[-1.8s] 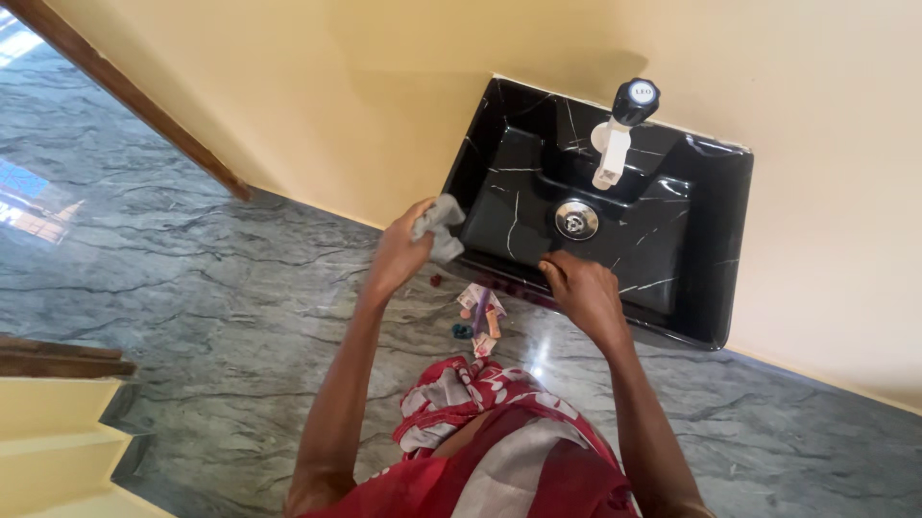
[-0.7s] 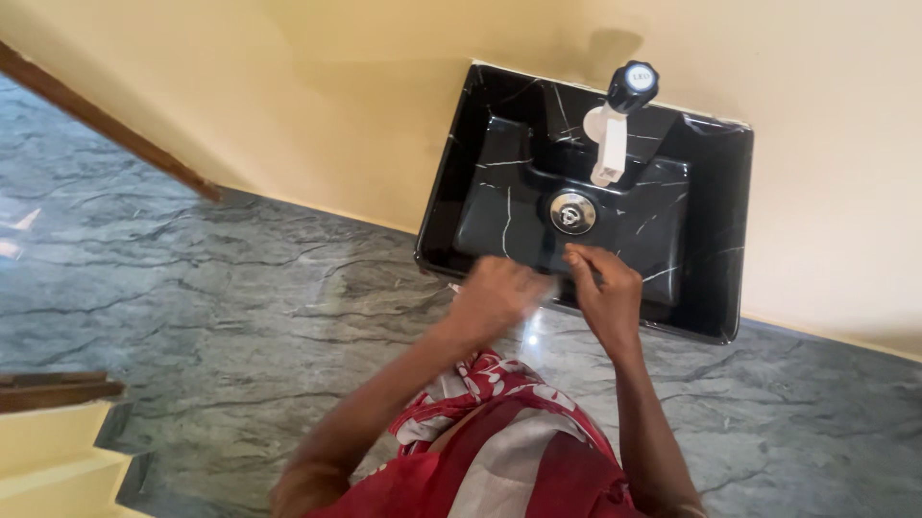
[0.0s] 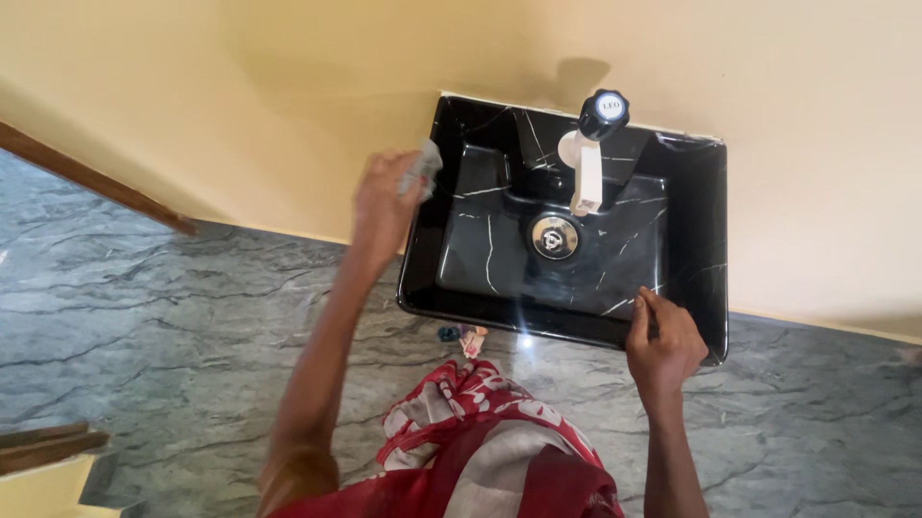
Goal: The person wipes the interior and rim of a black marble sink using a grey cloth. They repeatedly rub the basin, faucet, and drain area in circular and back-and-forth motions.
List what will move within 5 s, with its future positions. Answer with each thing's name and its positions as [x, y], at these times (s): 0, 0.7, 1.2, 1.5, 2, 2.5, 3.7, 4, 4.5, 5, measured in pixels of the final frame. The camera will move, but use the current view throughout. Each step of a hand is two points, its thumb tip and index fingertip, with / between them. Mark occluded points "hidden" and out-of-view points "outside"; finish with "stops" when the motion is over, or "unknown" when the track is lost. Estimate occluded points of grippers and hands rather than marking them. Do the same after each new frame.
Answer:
grey cloth: [424, 167] [437, 124] [491, 145] [478, 170] [575, 304] [589, 288] [481, 242] [506, 296] [484, 320] [742, 361]
left hand: [419, 180]/[411, 150] [443, 141]/[418, 138] [466, 171]/[470, 128] [475, 194]/[483, 167] [548, 302]/[573, 279] [454, 265]/[459, 234] [439, 246]/[425, 206] [444, 250]/[432, 217] stops
right hand: [642, 296]/[645, 290] [643, 305]/[646, 299] [641, 301]/[646, 297] [640, 303]/[644, 299] [605, 310]/[614, 290] [600, 300]/[599, 295] [502, 280]/[462, 241] [539, 328]/[491, 305] [507, 350]/[468, 322] [732, 384]/[739, 337]

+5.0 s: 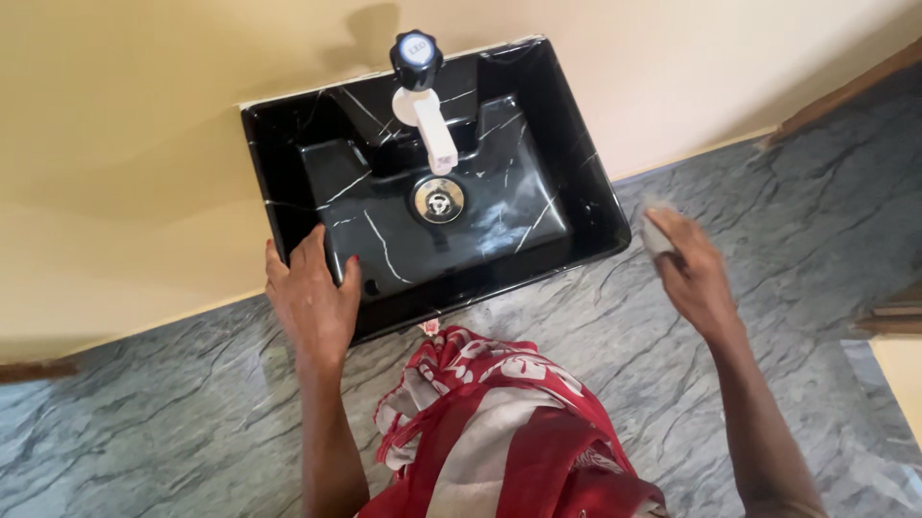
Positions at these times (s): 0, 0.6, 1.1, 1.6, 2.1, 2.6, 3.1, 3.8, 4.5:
grey cloth: [657, 233] [546, 79] [600, 192] [466, 293] [588, 258] [369, 302] [333, 317] [312, 246] [292, 144]
left hand: [353, 261]/[318, 227] [358, 266]/[332, 241] [355, 262]/[330, 237] [357, 265]/[332, 238] [359, 263]/[338, 239] [265, 288]/[269, 263] [340, 402]/[293, 371] [317, 251]/[272, 225] [305, 177]/[284, 176]
right hand: [657, 256]/[646, 214] [551, 86]/[541, 66] [604, 220]/[596, 181] [439, 334]/[422, 298] [553, 287]/[564, 248] [322, 393]/[311, 321] [318, 367]/[290, 339] [447, 280]/[435, 268] [447, 270]/[445, 258]

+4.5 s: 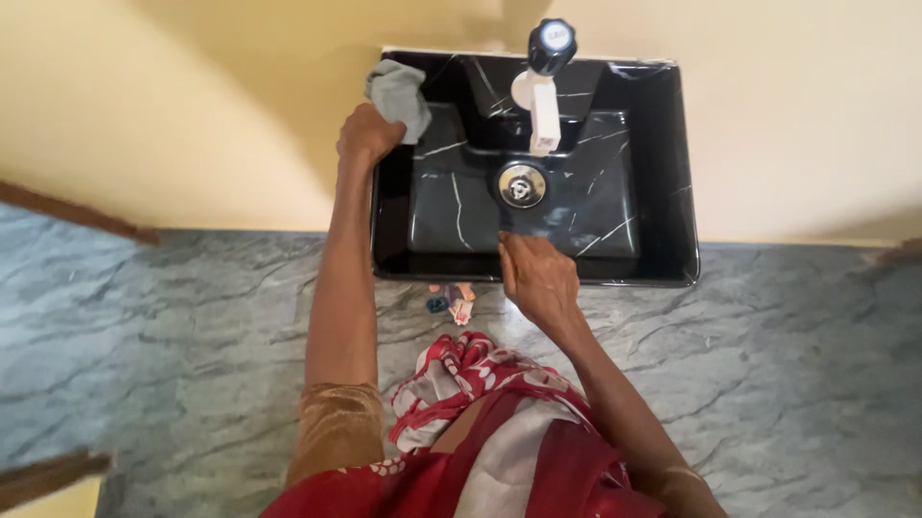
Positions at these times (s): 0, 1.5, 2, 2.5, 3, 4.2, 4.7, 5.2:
grey cloth: [399, 98] [376, 217] [550, 260] [434, 260] [375, 239] [385, 123] [389, 126] [362, 234]
left hand: [400, 130]/[382, 126] [371, 228]/[368, 209] [588, 299]/[590, 263] [499, 294]/[464, 254] [374, 248]/[352, 214] [394, 116]/[389, 106] [396, 114]/[392, 101] [360, 227]/[359, 198]
right hand: [502, 247]/[503, 236] [601, 245]/[604, 242] [603, 245]/[605, 242] [605, 244]/[606, 241] [609, 244]/[610, 242] [627, 472]/[624, 444] outside outside/[456, 495]

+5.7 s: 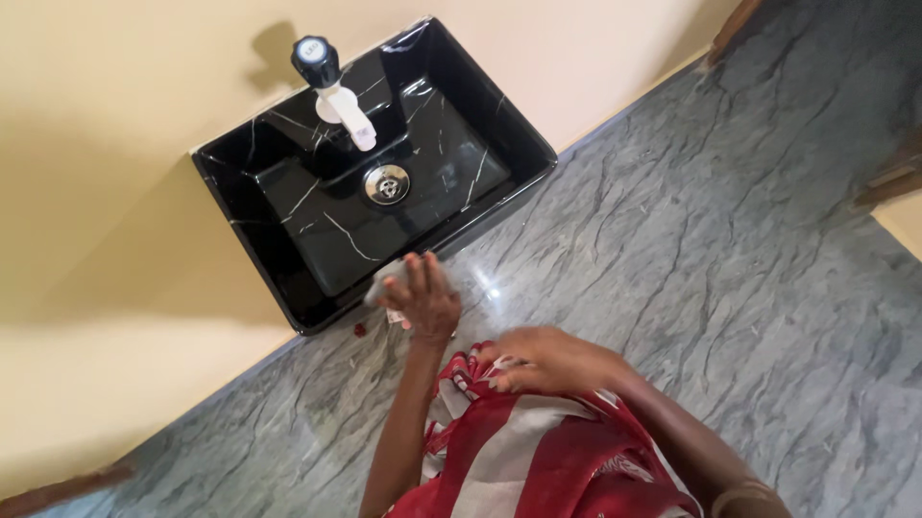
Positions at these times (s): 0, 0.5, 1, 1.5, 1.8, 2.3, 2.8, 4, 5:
grey cloth: [395, 281] [423, 263] [464, 256] [536, 204] [524, 209] [446, 222] [478, 177] [390, 259] [471, 137]
left hand: [446, 278]/[424, 257] [447, 304]/[445, 274] [306, 291]/[301, 265] [339, 281]/[327, 265] [344, 276]/[332, 261] [342, 273]/[331, 259] [342, 274]/[328, 260] [338, 276]/[324, 264] [333, 274]/[319, 263]
right hand: [502, 383]/[483, 352] [444, 287]/[442, 268] [462, 259]/[471, 245] [518, 218]/[533, 203] [503, 225]/[530, 212] [456, 232]/[496, 206] [495, 173]/[485, 162] [414, 269]/[376, 263] [476, 141]/[467, 131]

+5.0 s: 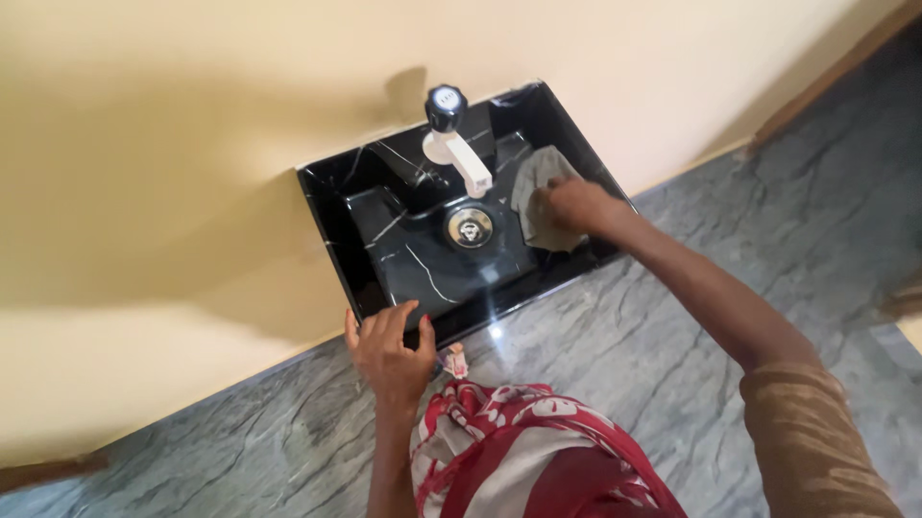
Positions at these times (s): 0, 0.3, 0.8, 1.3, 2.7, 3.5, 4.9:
grey cloth: [546, 199] [517, 145] [547, 232] [397, 256] [554, 278] [598, 275] [584, 127]
left hand: [423, 316]/[414, 303] [432, 313]/[422, 302] [425, 312]/[419, 299] [433, 329]/[423, 316] [403, 317]/[407, 297] [422, 312]/[423, 292] [413, 280]/[419, 270]
right hand: [551, 204]/[543, 192] [523, 167]/[507, 134] [558, 228]/[532, 219] [418, 268]/[399, 268] [555, 295]/[552, 282] [597, 276]/[611, 269] [596, 147]/[589, 119]

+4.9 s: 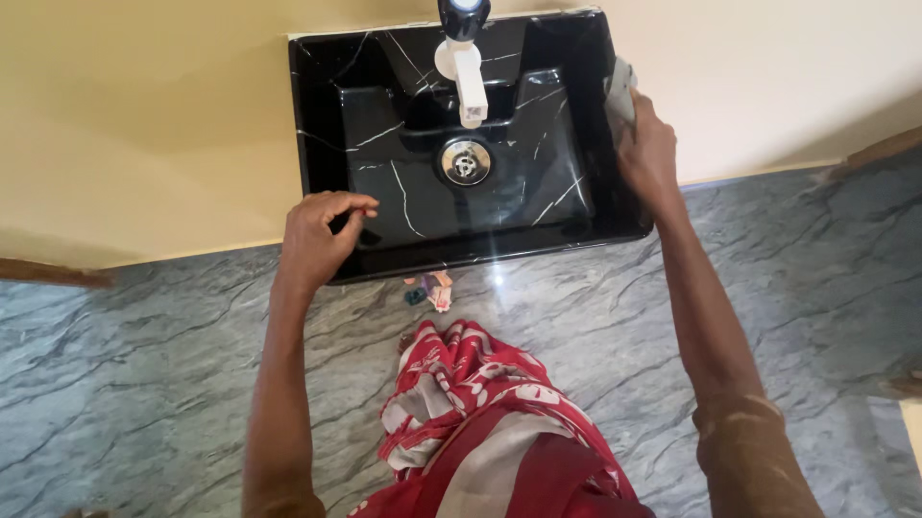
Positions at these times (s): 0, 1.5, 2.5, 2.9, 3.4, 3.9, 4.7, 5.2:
grey cloth: [621, 95] [399, 238] [535, 188] [556, 174] [558, 103] [403, 195] [380, 167] [305, 241]
left hand: [364, 211]/[373, 202] [342, 212]/[350, 200] [361, 206]/[360, 195] [580, 221]/[574, 176] [564, 135]/[563, 103] [400, 215]/[397, 205] [375, 186]/[376, 183] [303, 258]/[300, 233]
right hand: [626, 123]/[630, 88] [427, 278]/[396, 249] [566, 231]/[555, 197] [612, 163]/[612, 128] [607, 164]/[604, 148] [609, 162]/[604, 149] [609, 156]/[604, 146] [598, 161]/[593, 153]

